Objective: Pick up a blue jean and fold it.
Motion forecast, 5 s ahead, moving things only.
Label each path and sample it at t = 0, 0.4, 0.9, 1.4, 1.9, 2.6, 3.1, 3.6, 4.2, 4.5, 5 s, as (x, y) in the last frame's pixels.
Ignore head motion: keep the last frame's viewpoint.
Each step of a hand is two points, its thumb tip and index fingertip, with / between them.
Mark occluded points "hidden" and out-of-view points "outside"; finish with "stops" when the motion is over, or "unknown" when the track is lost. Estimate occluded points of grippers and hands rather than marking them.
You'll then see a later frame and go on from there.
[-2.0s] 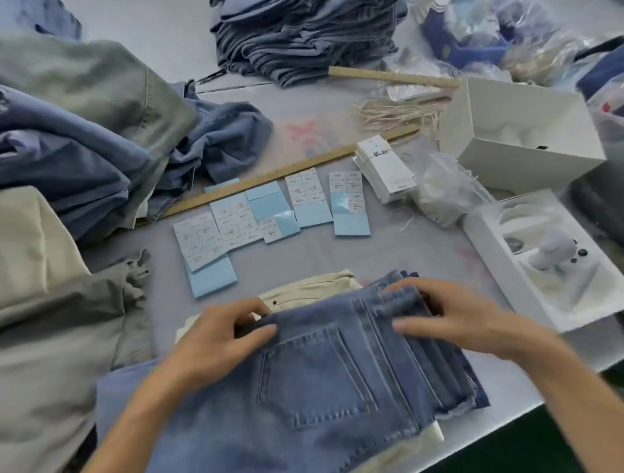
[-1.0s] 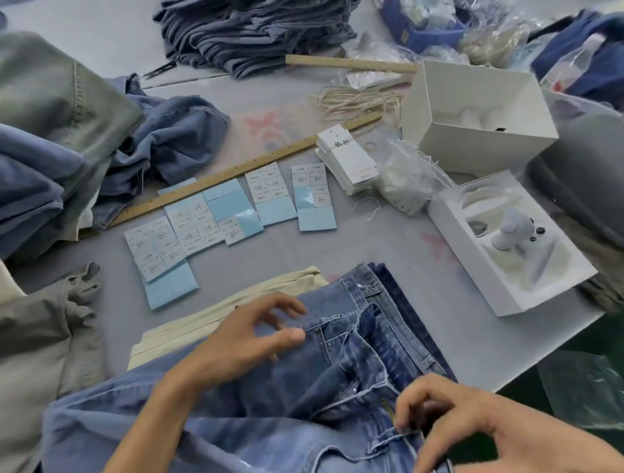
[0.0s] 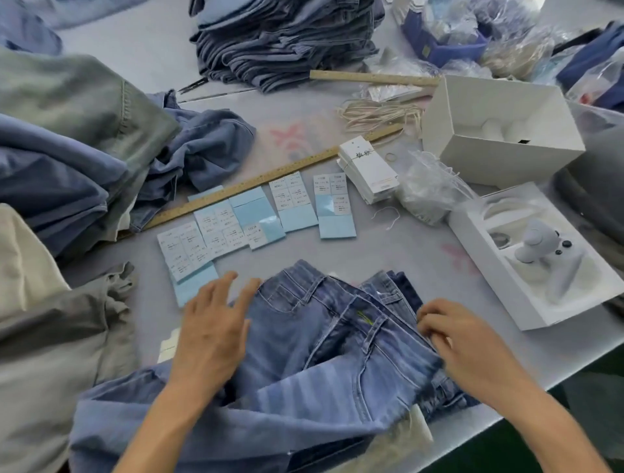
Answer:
blue denim jeans: (278, 385) (273, 393) (271, 383) (261, 402) (252, 402) (245, 409) (244, 405) (252, 395) (253, 388) (253, 388) (249, 385)
left hand: (246, 330)/(253, 286) (354, 348)/(353, 277) (268, 361)/(278, 364) (254, 359)/(238, 371) (245, 339)/(239, 317) (226, 311)/(238, 294) (250, 294)/(274, 309) (268, 295)/(276, 293) (242, 284)/(252, 294) (258, 286)/(271, 287) (235, 281)/(248, 286)
right hand: (431, 332)/(417, 345) (383, 373)/(391, 353) (374, 404)/(376, 415) (348, 453)/(352, 445) (324, 391)/(314, 383) (259, 373)/(257, 370) (301, 306)/(308, 305) (322, 289)/(329, 273) (284, 344)/(289, 283) (287, 348)/(295, 286) (340, 343)/(340, 309)

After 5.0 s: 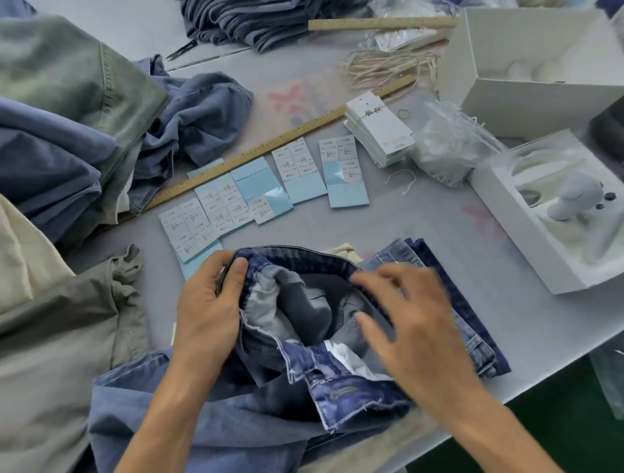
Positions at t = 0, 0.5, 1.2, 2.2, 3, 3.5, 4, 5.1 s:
blue denim jeans: (263, 366) (286, 357) (290, 352) (286, 360) (282, 360) (278, 378) (271, 381) (253, 394)
left hand: (240, 257)/(255, 261) (256, 239)/(251, 241) (382, 379)/(384, 394) (352, 388)/(352, 394) (320, 401)/(335, 350) (291, 334)/(268, 313) (243, 322)/(262, 302) (242, 320)/(261, 299)
right hand: (359, 317)/(357, 281) (422, 286)/(401, 276) (419, 328)/(428, 314) (428, 320)/(412, 304) (416, 330)/(397, 308) (355, 411)/(367, 361) (392, 354)/(375, 352) (336, 321)/(305, 279)

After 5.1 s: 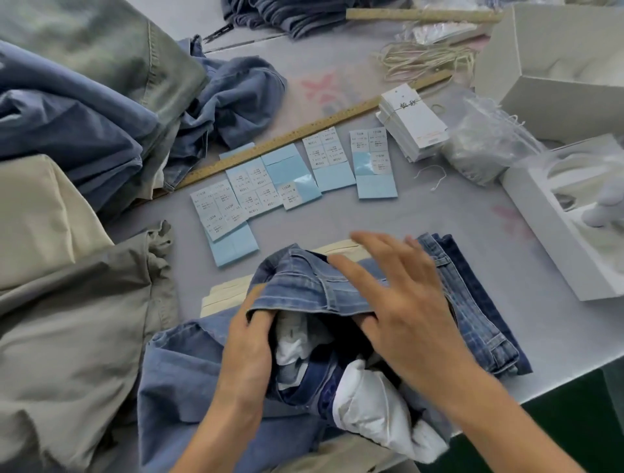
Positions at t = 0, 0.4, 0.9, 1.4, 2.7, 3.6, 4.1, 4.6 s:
blue denim jeans: (288, 366) (289, 367) (290, 366) (299, 362) (285, 360) (287, 405) (287, 396) (279, 381)
left hand: (281, 295)/(298, 278) (301, 292)/(306, 278) (272, 264)/(299, 268) (254, 264)/(285, 269) (322, 342)/(304, 319) (270, 359)/(266, 339) (274, 352)/(263, 307) (279, 300)/(264, 280)
right hand: (369, 305)/(342, 262) (340, 256)/(342, 270) (348, 240)/(334, 243) (408, 281)/(382, 285) (385, 300)/(373, 281) (337, 345)/(314, 290) (337, 335)/(348, 244) (349, 418)/(328, 368)

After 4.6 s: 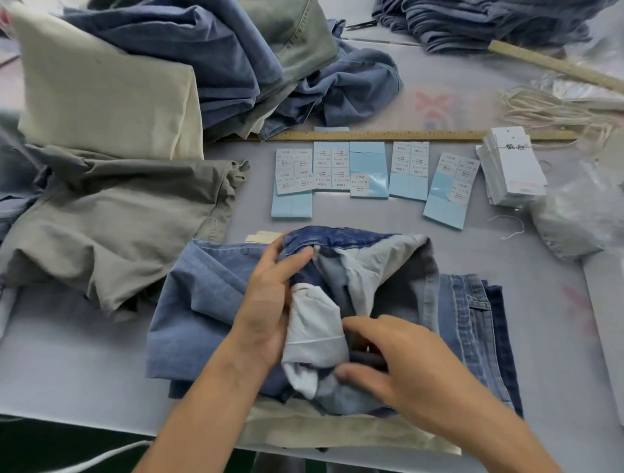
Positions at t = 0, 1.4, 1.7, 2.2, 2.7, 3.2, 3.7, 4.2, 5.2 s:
blue denim jeans: (288, 317) (294, 312) (290, 314) (286, 311) (291, 321) (294, 325) (299, 322) (298, 315) (310, 322)
left hand: (319, 250)/(311, 234) (318, 327)/(271, 253) (314, 366)/(290, 269) (278, 293)/(286, 269) (306, 321)/(283, 310) (320, 381)/(287, 276) (225, 302)/(229, 257) (248, 290)/(244, 264) (267, 235)/(284, 220)
right hand: (333, 375)/(333, 330) (338, 334)/(344, 297) (353, 312)/(350, 290) (340, 342)/(333, 324) (445, 277)/(427, 268) (402, 298)/(415, 286) (459, 274)/(457, 257) (464, 272)/(463, 255) (471, 238)/(479, 215)

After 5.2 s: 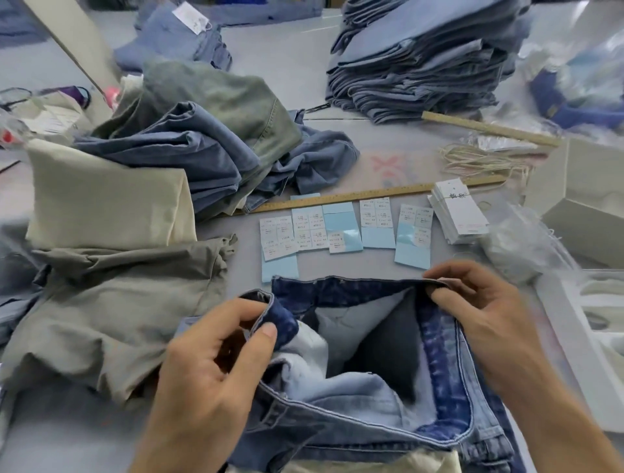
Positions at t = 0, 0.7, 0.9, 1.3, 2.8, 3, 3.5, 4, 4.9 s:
blue denim jeans: (312, 385) (321, 366) (324, 364) (331, 377) (325, 373) (334, 362) (327, 365) (335, 366) (320, 363)
left hand: (276, 330)/(285, 316) (353, 318)/(343, 282) (389, 323)/(378, 275) (391, 332)/(387, 305) (370, 320)/(360, 321) (336, 319)/(331, 328) (364, 310)/(358, 313) (349, 329)/(364, 306) (381, 398)/(360, 328)
right hand: (425, 293)/(426, 277) (428, 301)/(429, 279) (405, 411)/(386, 363) (430, 442)/(445, 454) (453, 409)/(443, 361) (447, 418)/(430, 379) (456, 371)/(446, 368) (468, 369)/(460, 360) (459, 356)/(460, 365)

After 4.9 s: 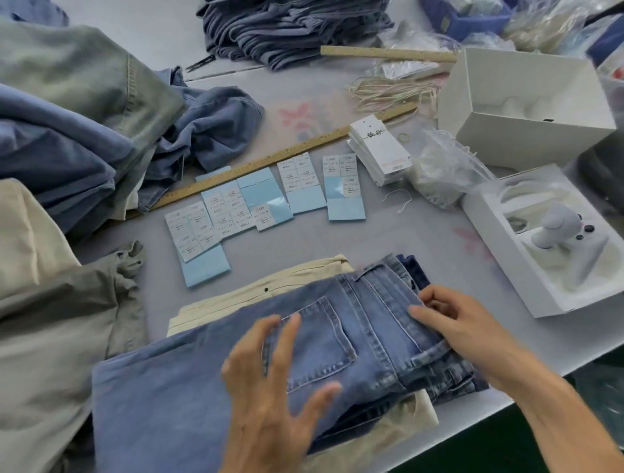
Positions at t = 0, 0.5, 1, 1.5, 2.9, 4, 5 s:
blue denim jeans: (268, 366) (261, 370) (243, 370) (230, 370) (217, 386) (225, 385) (213, 358)
left hand: (340, 383)/(299, 316) (294, 319)/(271, 295) (254, 329)/(230, 344) (262, 349)/(261, 313) (260, 364)/(272, 339) (222, 400)/(261, 349) (276, 338)/(284, 255)
right hand: (409, 305)/(412, 315) (340, 291)/(348, 226) (291, 377)/(301, 401) (267, 401)/(280, 419) (299, 384)/(302, 364) (326, 286)/(318, 291) (284, 353)/(289, 293)

